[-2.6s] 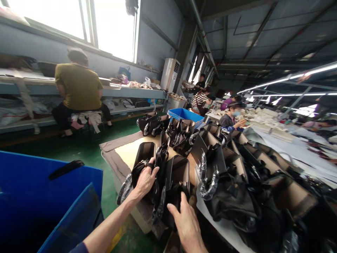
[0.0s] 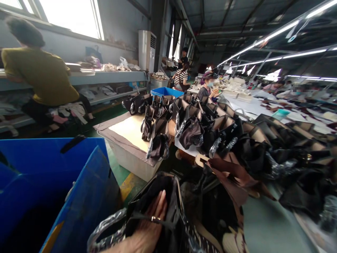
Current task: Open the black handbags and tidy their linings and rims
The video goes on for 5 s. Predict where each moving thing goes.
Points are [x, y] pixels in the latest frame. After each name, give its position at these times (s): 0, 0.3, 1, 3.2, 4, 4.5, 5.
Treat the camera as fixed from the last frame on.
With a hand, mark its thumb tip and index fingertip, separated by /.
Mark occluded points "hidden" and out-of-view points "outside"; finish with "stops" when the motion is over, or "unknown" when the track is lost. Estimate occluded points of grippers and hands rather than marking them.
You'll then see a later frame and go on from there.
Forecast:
black handbag with plastic-wrapped handles: hidden [155, 220] [155, 218] [170, 217] [162, 213] [165, 209] [162, 212]
right hand: [211, 221]/[203, 203] [215, 180]/[213, 170] [226, 168]/[218, 162] [219, 250]/outside [179, 214]/[183, 202] [185, 212]/[183, 213] [187, 220]/[182, 214]

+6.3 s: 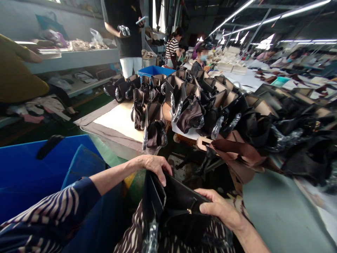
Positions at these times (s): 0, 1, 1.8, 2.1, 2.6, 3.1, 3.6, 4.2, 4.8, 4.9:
black handbag with plastic-wrapped handles: [174, 211] [173, 204] [174, 204] [172, 204] [171, 206] [168, 206] stops
left hand: [165, 187]/[172, 180] [173, 175]/[169, 179] [175, 177]/[171, 181] [176, 178]/[173, 181] [170, 178]/[173, 174] [167, 170]/[164, 167] [153, 171]/[162, 169] stops
right hand: [202, 210]/[189, 198] [197, 190]/[194, 191] [193, 186]/[193, 193] [184, 181]/[188, 192] [177, 177]/[179, 184] [178, 178]/[180, 186] [174, 177]/[176, 180] [169, 174]/[172, 176] [166, 172]/[164, 170] [169, 176]/[166, 169]

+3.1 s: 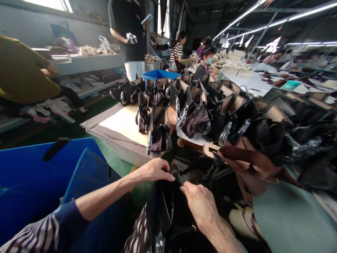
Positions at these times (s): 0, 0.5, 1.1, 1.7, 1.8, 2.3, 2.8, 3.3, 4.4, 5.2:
black handbag with plastic-wrapped handles: [174, 218] [173, 213] [173, 214] [172, 214] [173, 215] [174, 217] [175, 215] [176, 213] [175, 208] [180, 214]
left hand: [172, 178]/[169, 174] [158, 178]/[166, 176] [159, 178]/[166, 175] [160, 177]/[167, 173] [160, 177]/[167, 174] [169, 182]/[175, 176] [175, 180]/[176, 180] [178, 181]/[178, 182] [171, 177]/[173, 177] [177, 184]/[182, 178]
right hand: [184, 187]/[186, 196] [180, 186]/[182, 189] [174, 182]/[177, 184] [171, 179]/[169, 178] [175, 184]/[171, 177] [182, 183]/[179, 187] [182, 183]/[178, 185] [185, 195]/[181, 181] [197, 199]/[195, 201] [179, 187]/[177, 170]

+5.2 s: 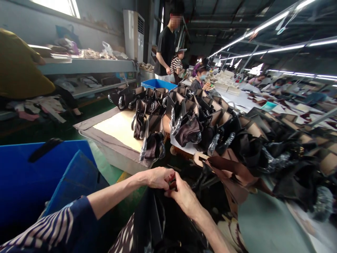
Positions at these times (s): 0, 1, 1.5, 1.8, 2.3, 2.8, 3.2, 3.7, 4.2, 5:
black handbag with plastic-wrapped handles: [168, 219] [169, 187] [166, 237] [164, 235] [160, 233] [159, 231] [160, 233] [160, 232] [159, 232] [157, 234]
left hand: [167, 190]/[172, 184] [141, 175]/[151, 173] [146, 212]/[154, 206] [152, 202]/[153, 202] [154, 205]/[157, 202] [154, 205]/[157, 202] [157, 198]/[159, 198] [156, 197]/[157, 199] [155, 193]/[154, 201] [162, 206]/[163, 199]
right hand: [170, 193]/[168, 177] [194, 190]/[192, 192] [205, 229]/[208, 234] [204, 226]/[201, 228] [187, 221]/[173, 198] [172, 197]/[175, 208] [172, 198]/[176, 207] [172, 198]/[174, 206] [171, 198]/[174, 205] [168, 197]/[168, 203]

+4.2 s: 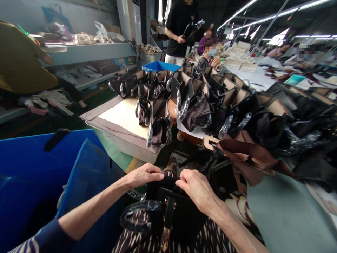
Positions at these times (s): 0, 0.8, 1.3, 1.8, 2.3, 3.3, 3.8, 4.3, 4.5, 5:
black handbag with plastic-wrapped handles: [171, 212] [169, 214] [172, 214] [172, 212] [174, 215] [174, 221] [172, 216] [171, 215] [170, 216] [173, 226]
left hand: [165, 177]/[164, 184] [172, 189]/[173, 182] [175, 190]/[174, 191] [172, 194]/[173, 196] [172, 197]/[172, 200] [174, 201]/[174, 206] [173, 202]/[174, 201] [179, 190]/[169, 194] [178, 190]/[170, 195] [189, 203]/[183, 204]
right hand: [181, 181]/[185, 188] [178, 180]/[179, 186] [201, 204]/[196, 191] [205, 198]/[201, 201] [200, 192]/[199, 200] [203, 197]/[192, 193] [193, 192]/[193, 199] [191, 190]/[193, 198] [191, 191]/[194, 201] [194, 195]/[194, 205]

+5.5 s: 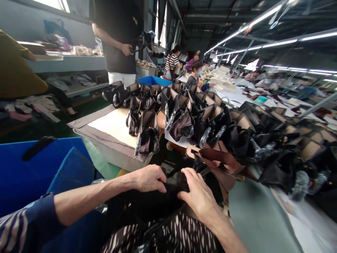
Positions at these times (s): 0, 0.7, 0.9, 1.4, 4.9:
black handbag with plastic-wrapped handles: [150, 207] [146, 214] [148, 221] [146, 223] hidden
left hand: [165, 192]/[161, 194] [161, 192]/[158, 196] [163, 201]/[166, 200] [166, 194]/[159, 200] unknown
right hand: [183, 193]/[180, 173] [177, 192]/[175, 196] [174, 199]/[172, 201] [172, 197]/[171, 202] [170, 220]/[180, 194]

